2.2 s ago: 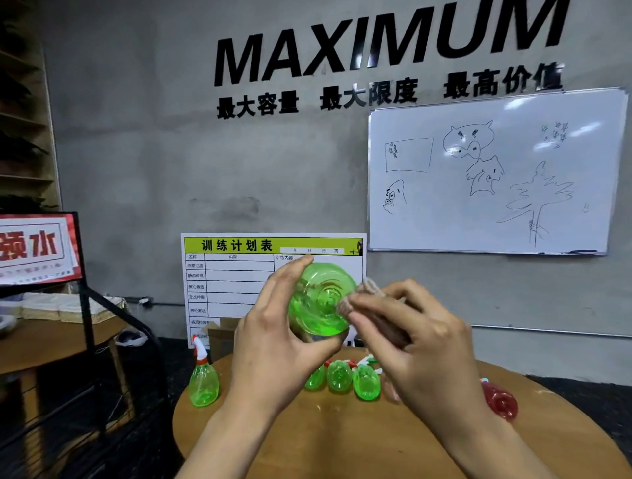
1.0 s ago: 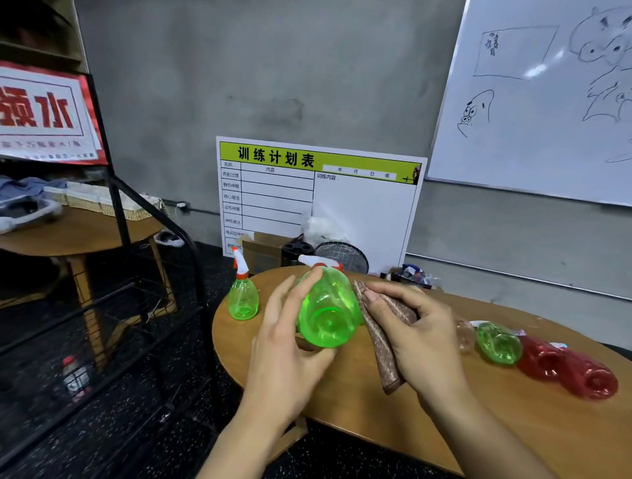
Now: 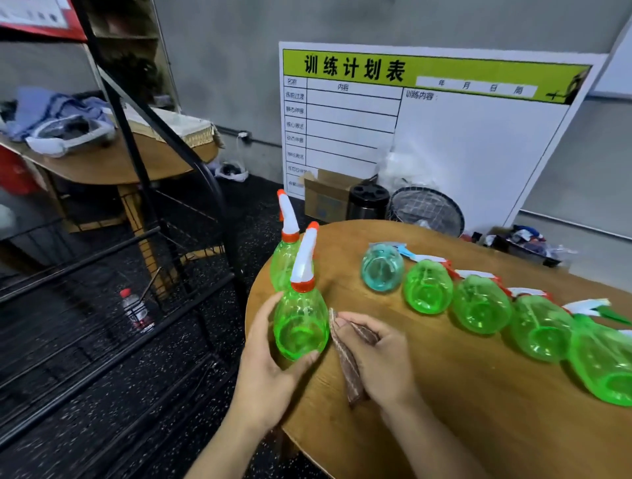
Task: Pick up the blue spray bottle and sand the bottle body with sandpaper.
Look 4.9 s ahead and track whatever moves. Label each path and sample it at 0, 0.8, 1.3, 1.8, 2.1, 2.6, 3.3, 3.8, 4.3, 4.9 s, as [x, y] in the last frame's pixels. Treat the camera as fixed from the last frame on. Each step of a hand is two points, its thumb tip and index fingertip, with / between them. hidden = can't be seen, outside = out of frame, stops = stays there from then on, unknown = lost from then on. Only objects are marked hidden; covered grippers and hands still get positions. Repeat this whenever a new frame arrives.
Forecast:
green spray bottle: [301, 318] [287, 303] stops
folded brown sandpaper: [349, 359] [359, 352] [447, 360] [459, 352] [492, 375] hidden hidden hidden hidden hidden
left hand: [318, 360]/[286, 295] [301, 350]/[255, 291] [394, 311]/[365, 268] [392, 291]/[383, 245] [410, 302]/[381, 251] unknown
right hand: [339, 326]/[337, 318] [348, 316]/[349, 308] [436, 323]/[438, 315] [451, 318]/[450, 311] [482, 334]/[480, 322] unknown

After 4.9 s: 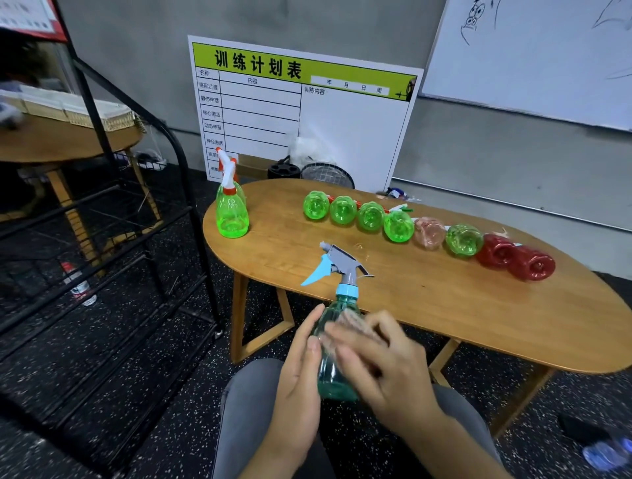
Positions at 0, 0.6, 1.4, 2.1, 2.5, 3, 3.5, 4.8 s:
folded brown sandpaper: [351, 331] [356, 329] [372, 335] [364, 329] [352, 361] [347, 355] [351, 326] [359, 316]
left hand: [321, 338]/[326, 308] [324, 342]/[333, 311] [321, 337]/[333, 310] [334, 343]/[335, 305] [323, 335]/[325, 304] [319, 334]/[322, 303] [327, 334]/[326, 304] [344, 347]/[332, 305]
right hand: [343, 339]/[328, 318] [347, 336]/[335, 314] [376, 300]/[367, 291] [363, 303]/[352, 289] [334, 383]/[320, 358] [330, 373]/[318, 342] [350, 319]/[336, 297] [364, 309]/[352, 286]

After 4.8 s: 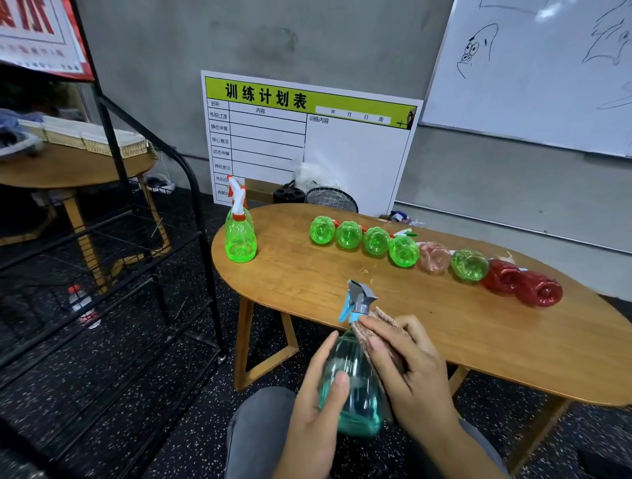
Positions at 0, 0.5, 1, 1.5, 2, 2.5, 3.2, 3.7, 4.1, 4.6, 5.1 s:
blue spray bottle: [353, 384] [347, 377] [344, 376] [347, 385] [353, 390] [356, 385] [354, 383] [349, 381] [356, 394] [361, 397] [363, 391]
folded brown sandpaper: [371, 346] [358, 390] [358, 375] [360, 357] [370, 369] [381, 364] [367, 396] [360, 409] [368, 360] [377, 366] [389, 367]
left hand: [357, 377]/[343, 333] [326, 365]/[335, 333] [327, 366]/[335, 332] [336, 363]/[341, 334] [339, 369]/[345, 337] [337, 370]/[341, 334] [334, 374]/[341, 337] [327, 371]/[336, 336] [337, 378]/[345, 342] [340, 376]/[348, 344] [356, 381]/[347, 338]
right hand: [375, 339]/[363, 315] [343, 411]/[328, 387] [344, 389]/[329, 364] [365, 344]/[353, 324] [373, 345]/[360, 325] [385, 335]/[370, 317] [354, 412]/[338, 391] [344, 424]/[330, 401] [373, 347]/[361, 328] [376, 371]/[362, 349] [393, 337]/[380, 318]

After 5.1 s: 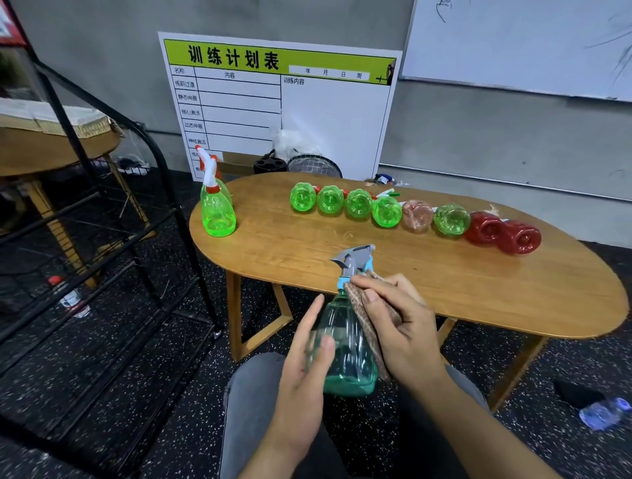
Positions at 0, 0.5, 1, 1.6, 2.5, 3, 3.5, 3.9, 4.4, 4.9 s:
blue spray bottle: [344, 347] [331, 338] [334, 351] [332, 348] [339, 349] [334, 339] [337, 351] [340, 352] [337, 342] [329, 343]
folded brown sandpaper: [366, 321] [338, 360] [348, 321] [343, 319] [361, 317] [344, 344] [349, 319] [347, 317] [343, 335] [346, 320]
left hand: [335, 338]/[326, 298] [308, 331]/[318, 299] [314, 333]/[324, 301] [310, 331]/[320, 299] [349, 346]/[330, 297] [315, 330]/[321, 298] [319, 328]/[326, 302] [321, 328]/[328, 301] [313, 327]/[326, 301] [349, 343]/[321, 296]
right hand: [370, 292]/[356, 275] [326, 371]/[312, 351] [348, 307]/[333, 290] [344, 301]/[330, 284] [364, 292]/[350, 276] [330, 359]/[314, 341] [348, 314]/[333, 296] [351, 304]/[334, 290] [336, 348]/[320, 329] [350, 303]/[337, 285]

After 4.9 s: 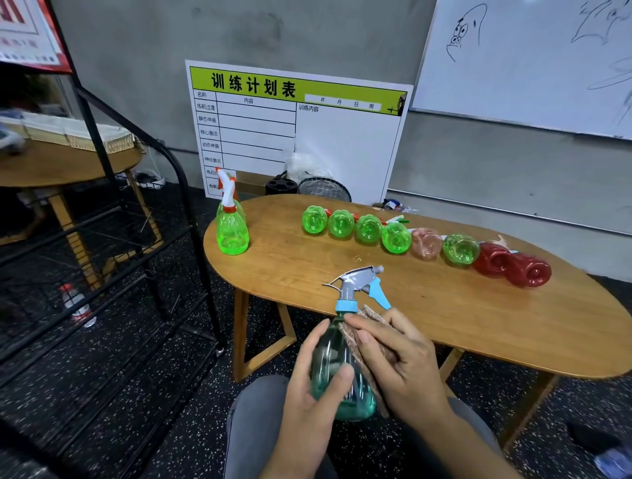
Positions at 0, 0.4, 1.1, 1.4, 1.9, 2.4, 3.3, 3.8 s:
folded brown sandpaper: [359, 348] [358, 356] [355, 351] [349, 362] [351, 342] [357, 340] stops
left hand: [363, 371]/[335, 322] [330, 347]/[332, 319] [326, 356]/[334, 324] [318, 355]/[327, 320] [324, 350]/[330, 324] [334, 355]/[339, 325] [339, 358]/[337, 324] [334, 352]/[343, 323]
right hand: [364, 331]/[351, 312] [361, 335]/[347, 315] [352, 347]/[336, 324] [333, 377]/[319, 351] [346, 340]/[332, 320] [359, 324]/[346, 306] [365, 322]/[351, 302] [367, 329]/[349, 308]

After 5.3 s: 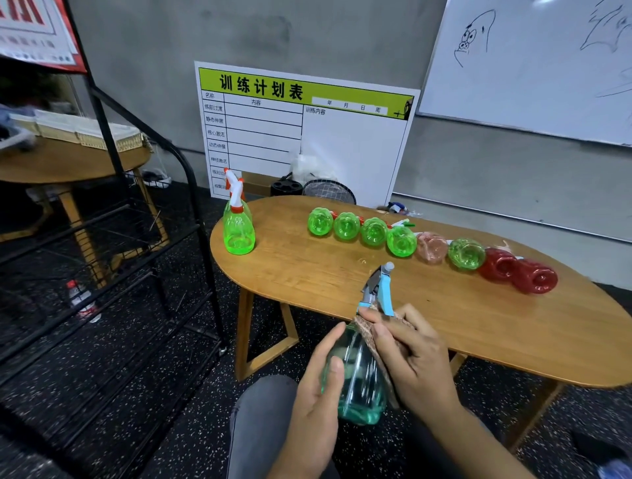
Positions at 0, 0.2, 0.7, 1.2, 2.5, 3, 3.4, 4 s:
blue spray bottle: [355, 375] [348, 363] [350, 369] [351, 372] [346, 369] [352, 368] [346, 360] [346, 368]
folded brown sandpaper: [374, 348] [380, 349] [368, 349] [367, 344] [367, 350] [373, 344] [356, 370] [364, 314]
left hand: [353, 359]/[351, 325] [375, 376]/[339, 322] [341, 360]/[342, 321] [336, 355]/[341, 323] [350, 357]/[337, 321] [349, 363]/[340, 316] [334, 352]/[338, 319] [370, 385]/[340, 325]
right hand: [381, 321]/[367, 302] [386, 323]/[374, 299] [369, 321]/[355, 301] [371, 322]/[357, 304] [371, 320]/[357, 303] [377, 315]/[362, 299] [350, 388]/[336, 364] [362, 321]/[355, 301]

